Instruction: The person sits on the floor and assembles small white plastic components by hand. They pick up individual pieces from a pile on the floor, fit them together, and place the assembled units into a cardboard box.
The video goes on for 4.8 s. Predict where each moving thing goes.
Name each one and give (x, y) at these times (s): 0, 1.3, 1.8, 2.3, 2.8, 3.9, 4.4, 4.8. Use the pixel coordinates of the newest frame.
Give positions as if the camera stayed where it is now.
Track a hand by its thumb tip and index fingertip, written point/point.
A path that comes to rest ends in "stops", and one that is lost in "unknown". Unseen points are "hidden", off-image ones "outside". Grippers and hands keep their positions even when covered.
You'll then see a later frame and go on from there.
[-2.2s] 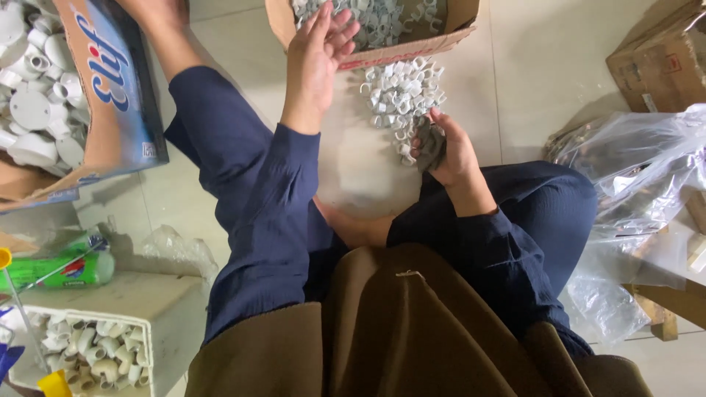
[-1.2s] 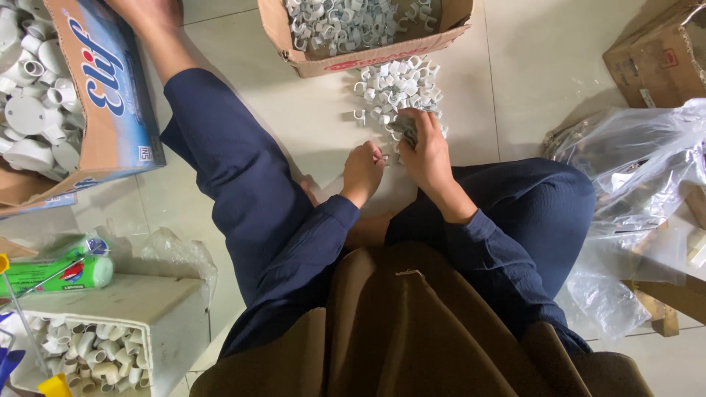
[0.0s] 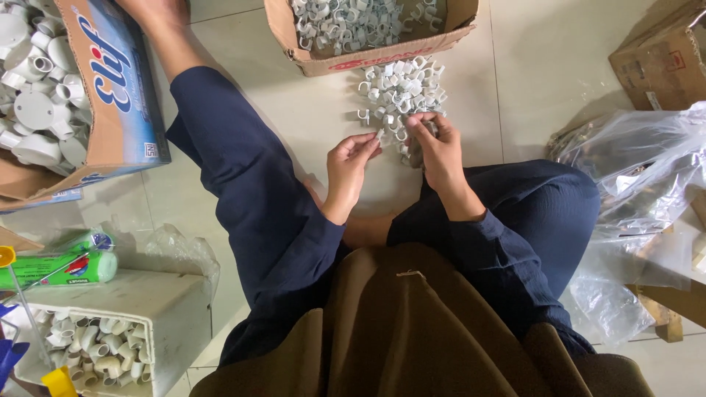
grey cloth rag: (421, 140) (404, 145) (405, 142) (421, 133) (437, 125) (412, 133) (407, 142) (406, 140)
small white plastic clip: (364, 116) (364, 116) (364, 116) (364, 116) (364, 116) (383, 133) (389, 133) (372, 141)
left hand: (377, 138)/(376, 135) (369, 140)/(366, 137) (377, 146)/(377, 144) (374, 144)/(368, 137) (347, 37)/(344, 10) (378, 137)/(382, 134) (381, 134)/(379, 136) (366, 140)/(369, 136)
right hand: (411, 120)/(411, 122) (386, 146)/(386, 137) (382, 147)/(383, 130) (382, 147)/(388, 149) (418, 129)/(426, 108) (406, 127)/(405, 106) (391, 139)/(392, 124) (386, 146)/(377, 134)

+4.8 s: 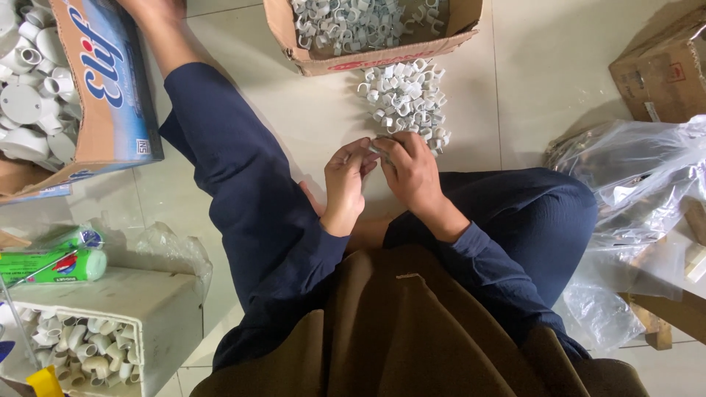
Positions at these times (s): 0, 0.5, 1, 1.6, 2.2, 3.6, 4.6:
grey cloth rag: (407, 146) (406, 144) (401, 155) (391, 164) (422, 136) (400, 157) (402, 149)
left hand: (367, 144)/(370, 141) (358, 139)/(357, 132) (370, 144)/(372, 142) (367, 144)/(365, 143) (320, 9)/outside (385, 151)/(391, 153) (383, 149)/(387, 153)
right hand: (387, 152)/(378, 140) (400, 139)/(393, 129) (376, 162)/(382, 148) (370, 167)/(374, 158) (413, 146)/(416, 119) (399, 133)/(394, 124) (380, 151)/(385, 142)

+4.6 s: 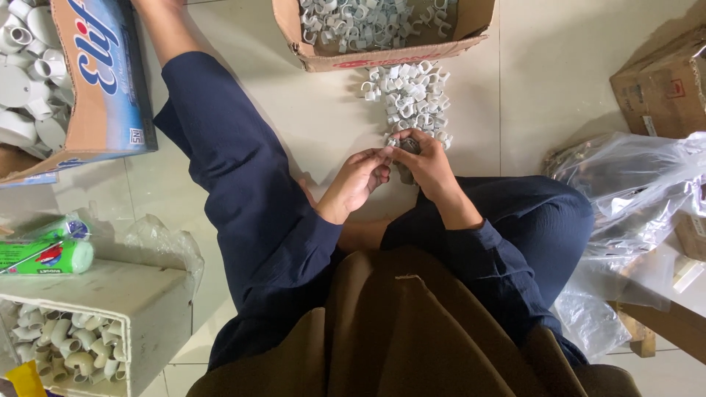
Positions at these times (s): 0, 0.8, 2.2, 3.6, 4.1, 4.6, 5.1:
grey cloth rag: (408, 152) hidden (470, 139) (422, 146) (417, 148) (417, 158) (421, 163)
small white plastic clip: (392, 143) (375, 151) hidden hidden hidden hidden hidden
small white plastic clip: hidden hidden (400, 134) (397, 147) (398, 144) (395, 145) (401, 156)
left hand: (387, 151)/(391, 154) (370, 147)/(374, 151) (404, 152)/(403, 149) (390, 146)/(393, 150) (386, 149)/(389, 148) (383, 149)/(382, 139) (391, 155)/(386, 150)
right hand: (386, 153)/(391, 144) (406, 134)/(404, 133) (475, 113)/(473, 102) (410, 134)/(403, 127) (392, 150)/(402, 140) (415, 132)/(401, 130) (402, 155)/(399, 152)

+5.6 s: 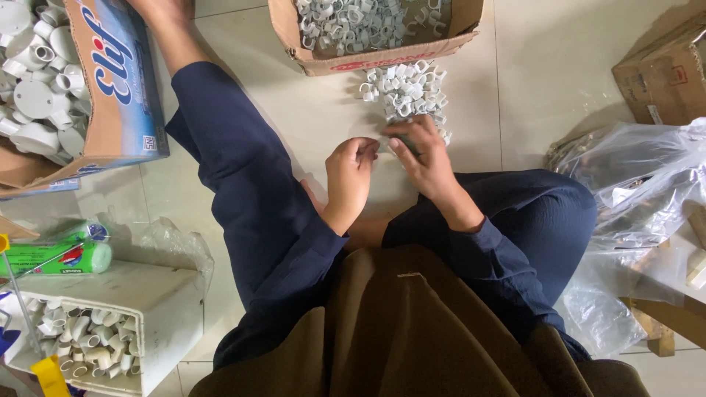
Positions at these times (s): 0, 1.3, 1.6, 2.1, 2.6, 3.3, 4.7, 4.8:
grey cloth rag: (408, 141) (441, 139) (440, 139) (434, 140) (423, 145) (406, 153) (401, 131) (401, 130)
small white plastic clip: hidden hidden (398, 149) (397, 152) (387, 143) (387, 141) (379, 137) (378, 138)
left hand: (372, 144)/(374, 145) (388, 105)/(385, 107) (393, 158)/(393, 151) (392, 159)/(393, 160) (384, 139)/(390, 136) (380, 137)/(384, 137) (367, 135)/(371, 128) (369, 131)/(368, 129)
right hand: (390, 139)/(383, 128) (440, 115)/(440, 100) (436, 118)/(437, 105) (431, 119)/(431, 108) (397, 137)/(384, 128) (388, 138)/(387, 129) (386, 140)/(381, 129) (391, 138)/(380, 128)

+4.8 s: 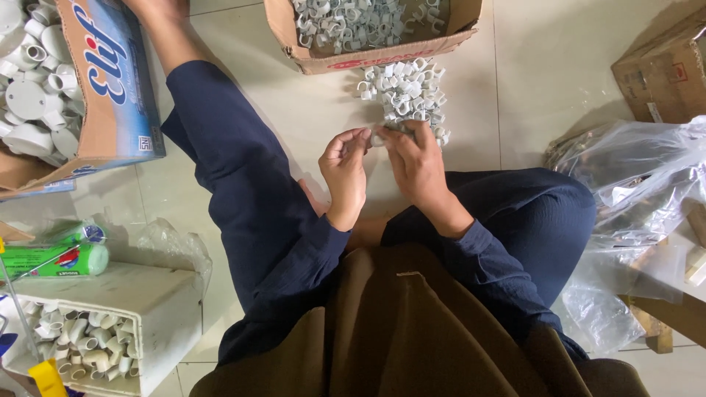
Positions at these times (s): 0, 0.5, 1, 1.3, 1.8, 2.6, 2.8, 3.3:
grey cloth rag: (399, 131) (402, 157) (429, 137) (431, 140) (417, 149) (396, 146) (383, 138) (403, 151)
small white plastic clip: hidden hidden hidden hidden (370, 112) (382, 146) (371, 146) (386, 135)
left hand: (367, 132)/(366, 130) (383, 140)/(383, 137) (322, 20)/outside (359, 113)/(353, 104) (366, 120)/(362, 119) (381, 145)/(385, 147) stops
right hand: (390, 139)/(378, 130) (379, 155)/(380, 153) (419, 126)/(432, 109) (426, 122)/(430, 110) (407, 131)/(410, 118) (386, 143)/(379, 136) (381, 146)/(376, 139) (385, 140)/(388, 131)

